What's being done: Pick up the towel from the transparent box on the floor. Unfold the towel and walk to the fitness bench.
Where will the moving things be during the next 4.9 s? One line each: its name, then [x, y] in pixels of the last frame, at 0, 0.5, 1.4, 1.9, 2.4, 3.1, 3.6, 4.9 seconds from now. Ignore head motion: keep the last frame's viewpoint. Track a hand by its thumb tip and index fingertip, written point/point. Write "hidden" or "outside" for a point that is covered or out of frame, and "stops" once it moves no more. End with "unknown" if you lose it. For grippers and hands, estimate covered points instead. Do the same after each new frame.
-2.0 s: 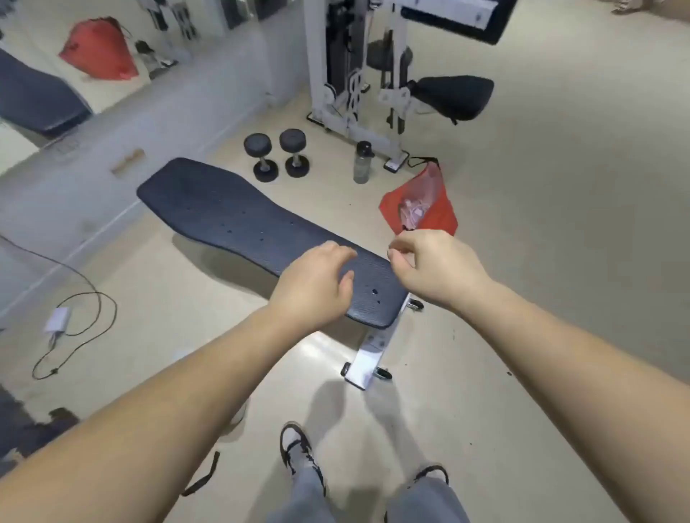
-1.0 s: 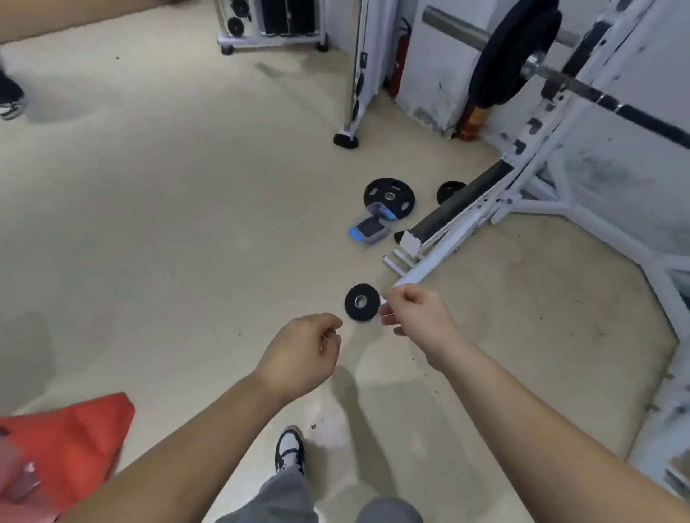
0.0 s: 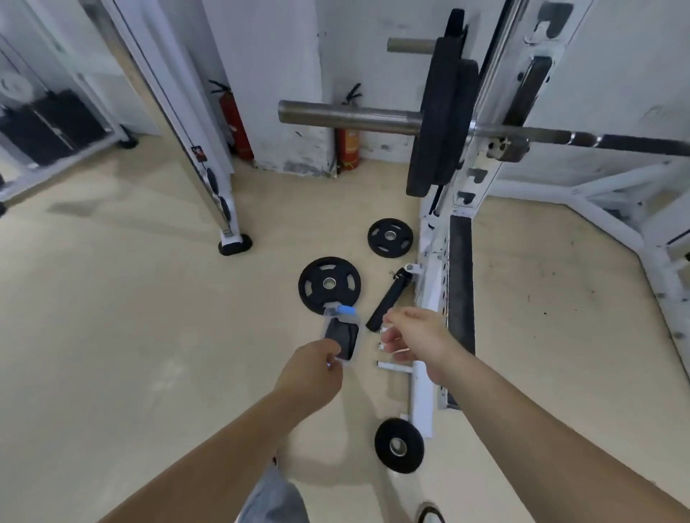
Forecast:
gray and green towel: [342, 338] [342, 338] [343, 336] [352, 329] [432, 338] hidden hidden hidden
left hand: [333, 363]/[340, 360] [325, 341]/[328, 332] [346, 344]/[333, 337] [355, 330]/[353, 333] [437, 355]/[435, 334] unknown
right hand: [392, 317]/[384, 325] [360, 323]/[358, 327] [353, 351]/[351, 351] [369, 332]/[366, 338] [448, 321]/[438, 334] unknown

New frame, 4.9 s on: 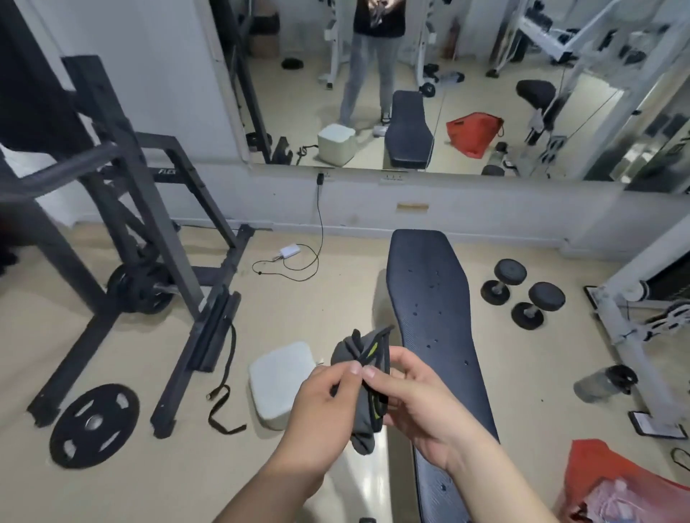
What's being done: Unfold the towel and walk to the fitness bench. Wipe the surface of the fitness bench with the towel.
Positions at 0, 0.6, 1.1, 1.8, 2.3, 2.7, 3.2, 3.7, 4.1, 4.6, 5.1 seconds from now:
gray and green towel: [363, 388] [417, 255] [467, 236] [452, 234] [433, 268] [431, 272] [412, 271] [401, 269] [438, 264] [397, 264] [411, 255]
left hand: [356, 365]/[380, 376] [418, 234]/[419, 250] [458, 230]/[465, 229] [421, 212]/[423, 215] [407, 254]/[404, 257] [402, 255]/[401, 258] [393, 256]/[392, 259] [387, 251]/[395, 255] [394, 251]/[402, 250] [391, 247]/[394, 248] [389, 244]/[395, 243]
right hand: [362, 378]/[362, 365] [434, 233]/[416, 247] [469, 230]/[461, 233] [461, 229]/[465, 230] [422, 274]/[430, 277] [424, 276]/[434, 275] [409, 276]/[422, 269] [393, 277]/[405, 268] [430, 267]/[448, 264] [389, 271]/[401, 262] [403, 262]/[414, 252]

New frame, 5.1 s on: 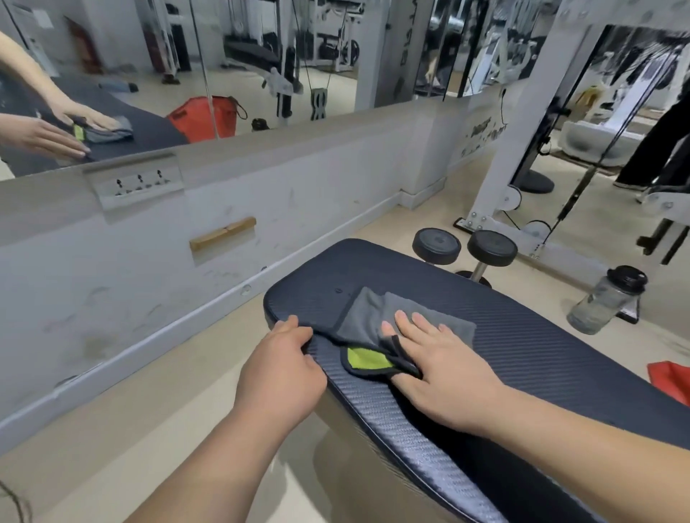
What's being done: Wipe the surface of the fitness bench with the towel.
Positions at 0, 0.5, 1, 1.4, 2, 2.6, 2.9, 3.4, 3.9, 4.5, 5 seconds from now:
gray and green towel: [386, 330] [350, 263] [342, 279] [342, 283] [362, 256] [430, 280] [421, 307] [446, 292] [440, 362] [467, 383] [514, 426]
left hand: [302, 350]/[310, 332] [308, 345]/[303, 314] [295, 338]/[296, 322] [295, 335]/[273, 291] [285, 344]/[285, 300] [308, 351]/[322, 314] [325, 350]/[344, 320] [345, 359]/[363, 334] [363, 361]/[383, 333] [396, 375]/[421, 353] [518, 487]/[556, 390]
right hand: [391, 368]/[382, 316] [341, 278]/[350, 252] [347, 299]/[342, 267] [342, 309]/[337, 272] [355, 276]/[357, 249] [430, 303]/[436, 272] [419, 339]/[412, 298] [441, 315]/[441, 282] [465, 397]/[438, 346] [492, 420]/[461, 367] [516, 482]/[485, 416]

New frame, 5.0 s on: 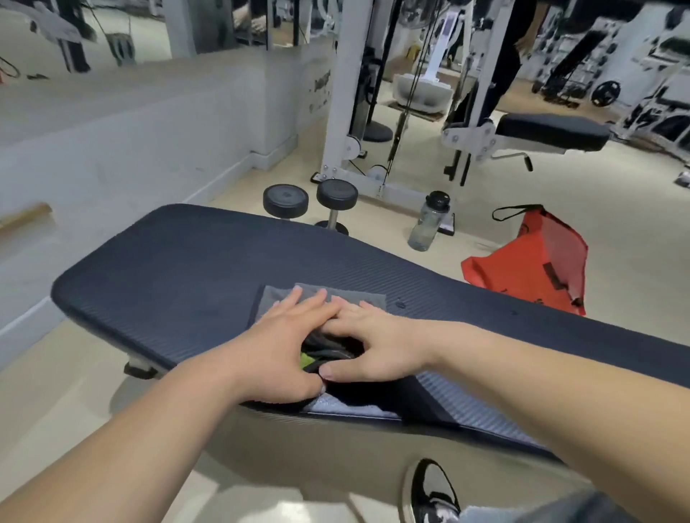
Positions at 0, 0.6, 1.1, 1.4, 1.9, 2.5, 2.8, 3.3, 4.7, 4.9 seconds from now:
gray and green towel: [318, 329] [309, 299] [438, 315] [396, 291] [381, 334] [389, 380] [385, 361] [369, 351] [476, 335] [501, 304]
left hand: [323, 373]/[345, 291] [317, 311]/[315, 279] [446, 333]/[459, 299] [405, 305]/[401, 274] [396, 366]/[392, 320] [373, 399]/[394, 353] [396, 395]/[397, 345] [350, 355]/[375, 322] [431, 314]/[452, 291] [429, 315]/[452, 287]
right hand: [319, 370]/[303, 331] [431, 287]/[432, 302] [481, 270]/[465, 274] [467, 279]/[457, 291] [446, 287]/[449, 308] [435, 294]/[446, 317] [422, 316]/[410, 313] [378, 378]/[357, 318] [542, 352]/[492, 309] [528, 334]/[514, 298]

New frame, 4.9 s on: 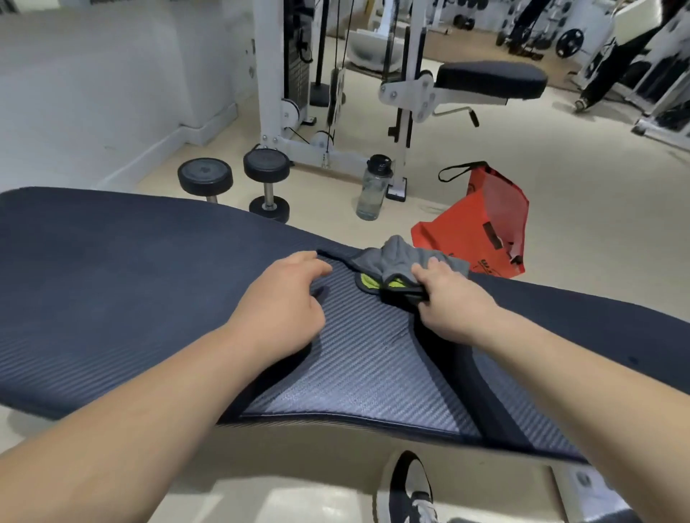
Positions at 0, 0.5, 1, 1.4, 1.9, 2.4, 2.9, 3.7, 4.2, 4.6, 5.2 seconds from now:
gray and green towel: [401, 271] [427, 274] [382, 300] [370, 313] [385, 329] [396, 285] [478, 302] [539, 340] [538, 318] [580, 361] [576, 349]
left hand: [298, 292]/[331, 257] [290, 295]/[322, 263] [289, 305]/[323, 272] [299, 313]/[336, 281] [380, 355]/[418, 306] [387, 311]/[410, 272] [469, 324]/[471, 290] [537, 366]/[533, 324] [542, 338]/[530, 305] [580, 386]/[572, 343] [609, 384]/[570, 345]
right hand: [426, 301]/[417, 262] [459, 313]/[454, 282] [416, 332]/[414, 280] [420, 331]/[407, 281] [407, 360]/[378, 306] [495, 279]/[504, 308] [604, 328]/[583, 319] [615, 331]/[585, 309] [640, 342]/[612, 326] [643, 340]/[617, 325] outside

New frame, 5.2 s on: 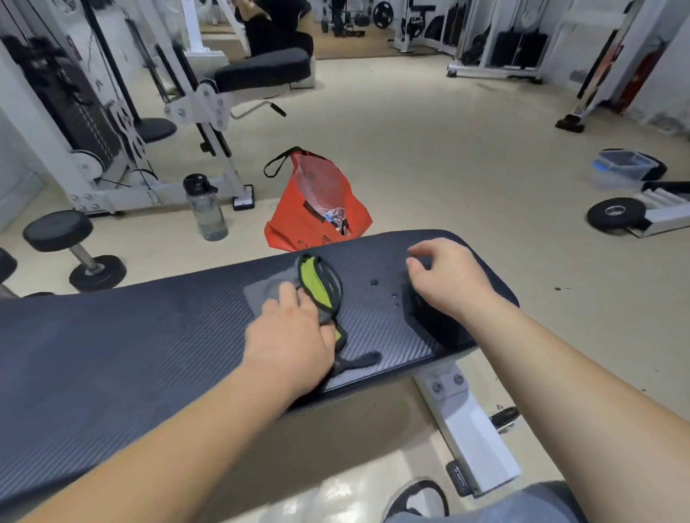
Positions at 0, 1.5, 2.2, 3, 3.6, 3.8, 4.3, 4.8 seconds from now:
gray and green towel: [302, 300] [480, 280] [395, 244] [422, 349] [436, 301] [426, 296] [455, 279] [463, 291]
left hand: [328, 319]/[305, 297] [465, 290]/[482, 268] [405, 266]/[390, 257] [399, 338]/[418, 339] [422, 279]/[427, 259] [442, 324]/[460, 298] [485, 307]/[501, 286] [501, 317]/[514, 301]
right hand: [410, 261]/[406, 253] [542, 260]/[517, 281] [493, 270]/[485, 282] [437, 263]/[429, 282] [483, 265]/[482, 251] [499, 269]/[493, 265] [536, 264]/[521, 284] [538, 257]/[511, 274]

